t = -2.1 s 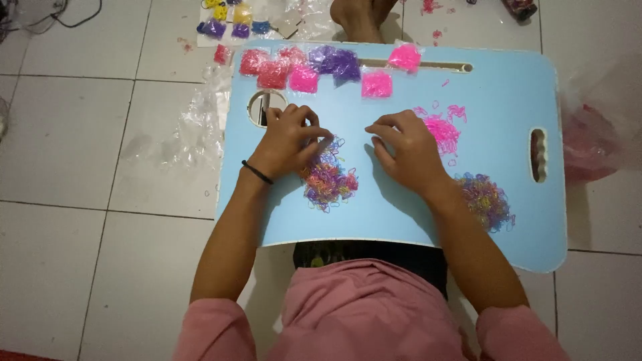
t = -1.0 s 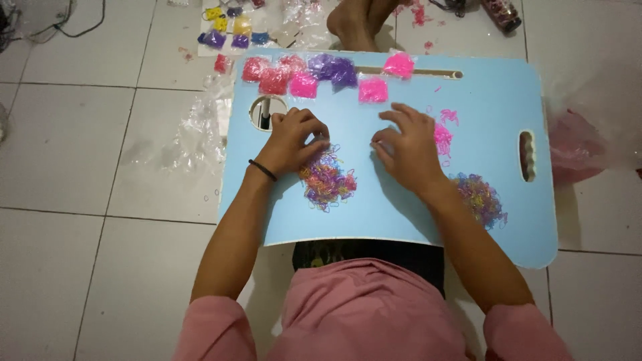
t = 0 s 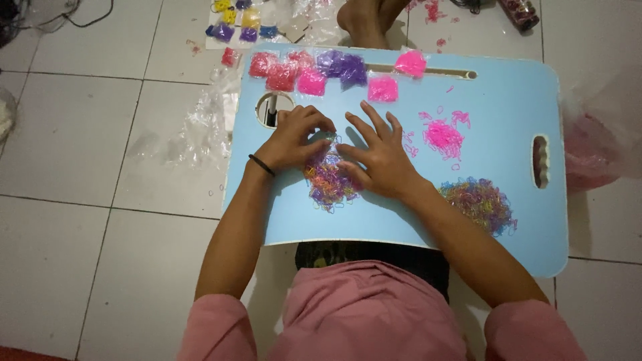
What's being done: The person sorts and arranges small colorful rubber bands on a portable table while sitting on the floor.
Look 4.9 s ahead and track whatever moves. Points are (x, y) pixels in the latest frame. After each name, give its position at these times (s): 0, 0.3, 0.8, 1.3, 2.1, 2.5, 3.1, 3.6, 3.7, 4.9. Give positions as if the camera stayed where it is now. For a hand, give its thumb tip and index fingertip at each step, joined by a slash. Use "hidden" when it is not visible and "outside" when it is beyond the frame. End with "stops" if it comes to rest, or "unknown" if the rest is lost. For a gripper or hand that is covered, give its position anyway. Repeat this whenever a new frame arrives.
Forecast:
left hand: (331, 145)/(333, 131) (331, 143)/(334, 131) (330, 138)/(335, 133) (324, 132)/(334, 125) (333, 157)/(328, 155) (335, 146)/(334, 143) (334, 149)/(323, 149) (332, 152)/(321, 149) (333, 149)/(324, 149) (336, 140)/(335, 136)
right hand: (337, 162)/(339, 151) (346, 159)/(344, 152) (368, 157)/(365, 152) (368, 153)/(357, 146) (355, 162)/(350, 157) (360, 148)/(354, 142) (357, 150)/(353, 143) (357, 149)/(353, 143) (357, 148)/(352, 143) (351, 153)/(353, 153)

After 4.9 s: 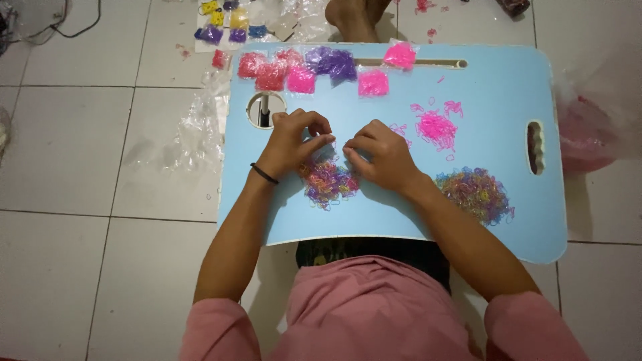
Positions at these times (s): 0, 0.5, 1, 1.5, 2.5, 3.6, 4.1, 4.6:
left hand: (330, 136)/(329, 131) (332, 137)/(333, 134) (335, 141)/(337, 132) (313, 132)/(315, 124) (337, 149)/(335, 144) (313, 145)/(309, 140) (314, 147)/(307, 140) (318, 144)/(315, 140)
right hand: (346, 148)/(348, 148) (340, 162)/(342, 157) (348, 146)/(349, 144) (350, 148)/(346, 143) (340, 150)/(340, 149) (351, 145)/(351, 141) (347, 148)/(346, 145) (346, 150)/(342, 144)

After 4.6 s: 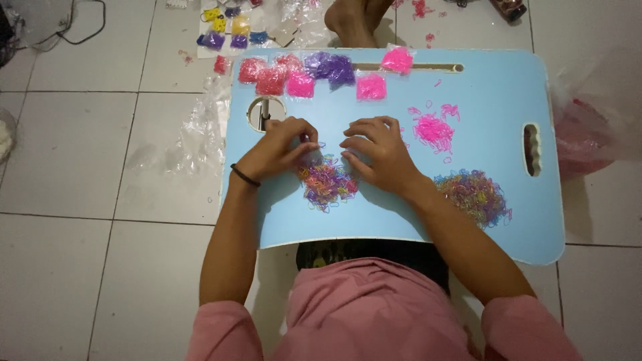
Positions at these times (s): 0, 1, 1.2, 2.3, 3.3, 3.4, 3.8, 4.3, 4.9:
left hand: (317, 147)/(314, 144) (317, 141)/(317, 137) (313, 140)/(311, 139) (320, 153)/(316, 149) (330, 143)/(332, 135) (314, 141)/(312, 136) (313, 151)/(307, 145) (308, 143)/(307, 140) (310, 141)/(305, 139)
right hand: (344, 153)/(341, 147) (362, 142)/(368, 147) (365, 139)/(372, 141) (352, 161)/(343, 153) (353, 147)/(352, 144) (375, 142)/(375, 138) (397, 123)/(398, 120) (392, 122)/(392, 120) (383, 128)/(384, 128)

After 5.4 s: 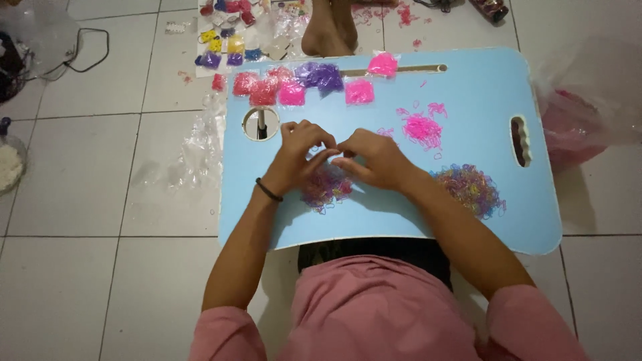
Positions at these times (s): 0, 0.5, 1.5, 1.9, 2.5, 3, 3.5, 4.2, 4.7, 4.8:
left hand: (338, 151)/(337, 148) (343, 147)/(341, 150) (313, 127)/(311, 118) (307, 126)/(305, 118) (306, 123)/(304, 116) stops
right hand: (338, 160)/(338, 154) (342, 156)/(339, 163) (385, 131)/(383, 125) (349, 188)/(353, 150) (376, 177)/(366, 154) (362, 192)/(362, 162) (361, 200)/(354, 178) (355, 183)/(360, 146) (401, 149)/(405, 116) (419, 154)/(414, 118)

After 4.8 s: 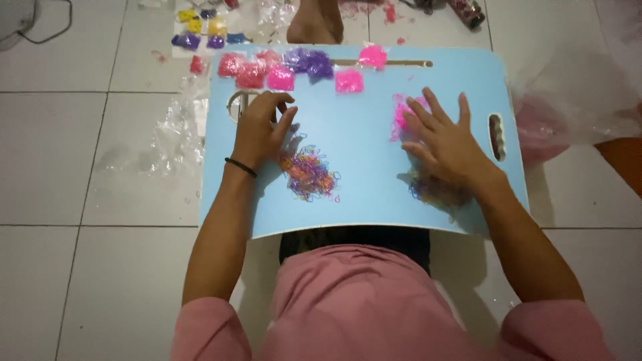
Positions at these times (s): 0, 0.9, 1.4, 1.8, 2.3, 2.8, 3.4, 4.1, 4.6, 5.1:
small pile of multicolored rubber bands: (309, 173) (309, 173) (309, 173) (306, 172) (278, 152) (297, 154) (322, 155) (336, 155) (329, 157) (329, 155)
left hand: (296, 108)/(292, 102) (292, 109)/(292, 96) (292, 110)/(293, 97) (280, 102)/(281, 93) (259, 88)/(260, 78) (262, 89)/(265, 84) (295, 147)/(284, 123) (338, 164)/(335, 129) (310, 152)/(313, 137) (323, 166)/(323, 156)
right hand: (406, 147)/(402, 112) (416, 156)/(402, 136) (427, 157)/(421, 149) (321, 215)/(323, 148) (266, 172)/(269, 134) (299, 162)/(297, 157) (337, 135)/(325, 122) (366, 125)/(360, 100) (369, 120)/(358, 100) (365, 117)/(352, 105)

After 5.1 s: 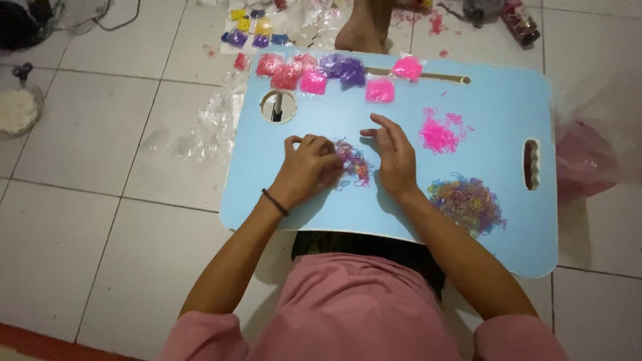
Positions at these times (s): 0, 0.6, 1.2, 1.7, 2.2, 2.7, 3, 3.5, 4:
small pile of multicolored rubber bands: (345, 163) (334, 166) (327, 165) (313, 164) (313, 156) (318, 155) (322, 157) (332, 169) (332, 169)
left hand: (338, 174)/(339, 164) (359, 189)/(361, 153) (321, 136)/(314, 105) (279, 82)/(303, 95) (284, 88)/(307, 105) (325, 114)/(323, 110) (329, 121)/(332, 116) (336, 141)/(334, 139) (337, 141)/(336, 137)
right hand: (383, 130)/(373, 116) (394, 130)/(380, 115) (363, 170)/(381, 130) (299, 185)/(308, 129) (314, 197)/(309, 158) (335, 199)/(329, 158) (329, 214)/(321, 172) (352, 161)/(348, 136) (356, 154)/(351, 143)

